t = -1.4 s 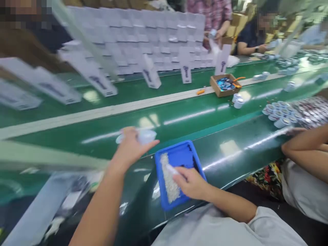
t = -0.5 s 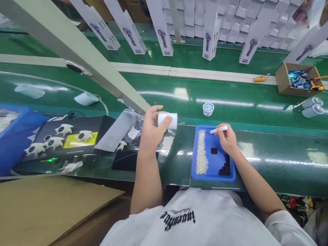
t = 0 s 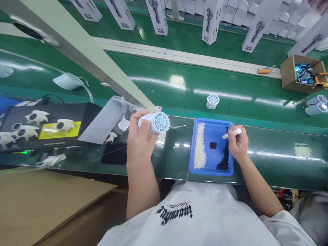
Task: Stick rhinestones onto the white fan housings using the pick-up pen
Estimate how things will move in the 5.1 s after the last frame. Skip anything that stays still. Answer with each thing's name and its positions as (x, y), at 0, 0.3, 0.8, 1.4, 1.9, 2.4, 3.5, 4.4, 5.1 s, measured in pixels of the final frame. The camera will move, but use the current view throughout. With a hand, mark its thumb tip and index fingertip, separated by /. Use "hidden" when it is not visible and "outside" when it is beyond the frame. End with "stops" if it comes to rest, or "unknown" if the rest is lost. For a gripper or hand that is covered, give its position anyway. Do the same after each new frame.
white pick-up pen: (232, 133) (229, 140) (221, 142) (223, 144) (209, 146) (207, 177) (216, 131) (220, 137) (236, 142)
white cylindrical fan housing: (155, 123) (162, 125) (167, 127) (190, 130) (188, 131) (198, 170) (210, 100) stops
white cylindrical fan housing: hidden hidden hidden hidden (142, 90) (142, 90) hidden (174, 112) (175, 124)
left hand: (146, 117)/(147, 114) (153, 120)/(156, 119) (160, 120)/(164, 121) (191, 124)/(188, 129) (187, 123)/(185, 131) (179, 156)/(183, 165) (171, 87)/(164, 87) (185, 114)/(166, 100) (164, 115)/(167, 122)
right hand: (227, 131)/(227, 134) (226, 139)/(225, 140) (219, 141)/(219, 141) (225, 149)/(228, 144) (210, 151)/(208, 148) (206, 179)/(193, 180) (212, 131)/(213, 130) (215, 136)/(218, 137) (231, 141)/(233, 143)

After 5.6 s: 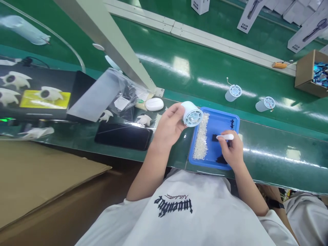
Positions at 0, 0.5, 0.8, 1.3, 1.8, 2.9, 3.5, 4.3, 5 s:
white pick-up pen: (225, 137) (233, 144) (233, 144) (229, 133) (227, 134) (220, 139) (220, 166) (224, 125) (236, 127)
white cylindrical fan housing: (191, 114) (201, 122) (203, 123) (189, 118) (189, 119) (200, 120) (216, 153) (231, 97) (231, 97)
white cylindrical fan housing: (113, 63) (113, 63) (113, 63) (113, 63) (113, 63) (113, 63) (113, 63) (113, 63) (186, 74)
left hand: (186, 105)/(188, 107) (205, 116)/(194, 122) (205, 116)/(195, 122) (188, 110)/(180, 116) (190, 111)/(182, 116) (205, 115)/(195, 121) (213, 145)/(195, 147) (197, 76)/(190, 62) (187, 91)/(182, 68)
right hand: (222, 137)/(223, 137) (229, 147)/(239, 142) (230, 148)/(240, 143) (225, 133)/(227, 131) (220, 132)/(221, 132) (216, 144)/(218, 141) (217, 171)/(202, 167) (223, 126)/(221, 123) (232, 126)/(231, 128)

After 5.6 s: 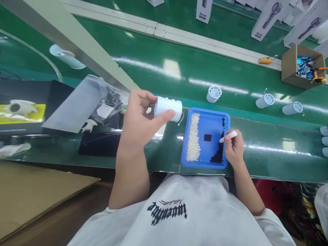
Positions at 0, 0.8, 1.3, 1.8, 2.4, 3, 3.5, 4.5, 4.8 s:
white pick-up pen: (229, 137) (222, 140) (220, 142) (206, 165) (209, 150) (210, 145) (215, 135) (221, 121) (225, 116)
white cylindrical fan housing: (169, 109) (183, 120) (191, 126) (183, 159) (207, 132) (216, 129) (200, 89) stops
white cylindrical fan housing: (67, 56) (67, 56) (67, 56) (67, 56) (67, 56) (67, 56) (67, 56) (67, 56) (121, 54)
left hand: (177, 113)/(155, 100) (182, 112)/(185, 112) (191, 117)/(190, 119) (169, 134)/(177, 157) (211, 135)/(196, 125) (214, 126)/(202, 119) (204, 98)/(200, 86) (161, 69)/(151, 67) (160, 63)/(157, 71)
right hand: (226, 135)/(225, 135) (221, 148)/(228, 140) (214, 147)/(220, 142) (199, 170)/(189, 167) (208, 157)/(196, 155) (208, 150)/(196, 143) (217, 144)/(206, 138) (221, 120)/(222, 119) (226, 116)/(226, 114)

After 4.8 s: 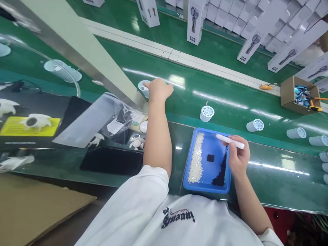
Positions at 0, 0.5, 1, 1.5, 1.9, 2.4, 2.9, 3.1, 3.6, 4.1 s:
white pick-up pen: (230, 141) (224, 126) (218, 150) (220, 151) (221, 153) (228, 156) (227, 155) (234, 152) (237, 158) (226, 166)
white cylindrical fan housing: (145, 88) (165, 97) (178, 103) (179, 135) (167, 150) (169, 153) (170, 154) (172, 155) (176, 155) (183, 158)
left hand: (173, 86)/(169, 92) (190, 91)/(187, 87) (181, 98)/(177, 89) (179, 107)/(170, 103) (167, 139)/(159, 131) (165, 136)/(164, 135) (167, 137)/(166, 137) (169, 138)/(167, 138) (170, 137)/(169, 138) (182, 136)/(179, 143)
right hand: (231, 142)/(230, 139) (221, 126)/(221, 125) (217, 150)/(215, 147) (217, 150)/(216, 149) (218, 153)/(219, 153) (223, 153)/(225, 155) (224, 153)/(225, 154) (230, 151)/(232, 153) (232, 156)/(234, 157) (224, 171)/(224, 164)

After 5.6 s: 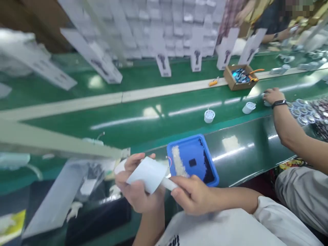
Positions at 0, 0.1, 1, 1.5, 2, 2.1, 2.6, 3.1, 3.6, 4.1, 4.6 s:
white pick-up pen: (170, 184) (173, 175) (223, 166) (235, 166) (228, 160) (228, 162) (205, 150) (190, 149) (191, 150) (190, 155) (209, 146)
white cylindrical fan housing: hidden hidden (209, 145) (222, 115) (242, 129) (247, 131) stops
white cylindrical fan housing: (93, 142) (93, 142) (93, 142) (93, 142) (93, 142) (93, 142) (93, 142) (136, 120) (147, 121) (146, 123) (151, 123)
right hand: (172, 194)/(170, 197) (173, 184)/(176, 188) (227, 173)/(215, 172) (239, 174)/(224, 173) (230, 168)/(219, 163) (230, 168)/(219, 163) (203, 153)/(206, 150) (187, 150)/(188, 150) (187, 153)/(189, 152) (186, 155)/(189, 153) (206, 146)/(207, 147)

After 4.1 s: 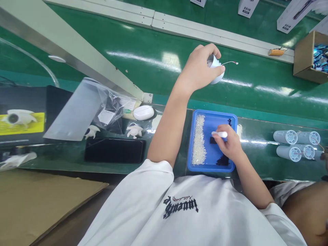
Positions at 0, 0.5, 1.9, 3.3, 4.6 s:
white pick-up pen: (220, 135) (244, 136) (284, 129) (258, 168) (266, 183)
white cylindrical fan housing: (216, 70) (226, 71) (296, 67) (283, 149) (295, 169)
left hand: (219, 70)/(220, 60) (226, 69)/(224, 56) (263, 58)/(254, 69) (285, 162)/(265, 133) (269, 150)/(273, 142)
right hand: (217, 133)/(217, 132) (240, 134)/(240, 136) (282, 138)/(286, 132) (268, 188)/(234, 165) (277, 198)/(248, 176)

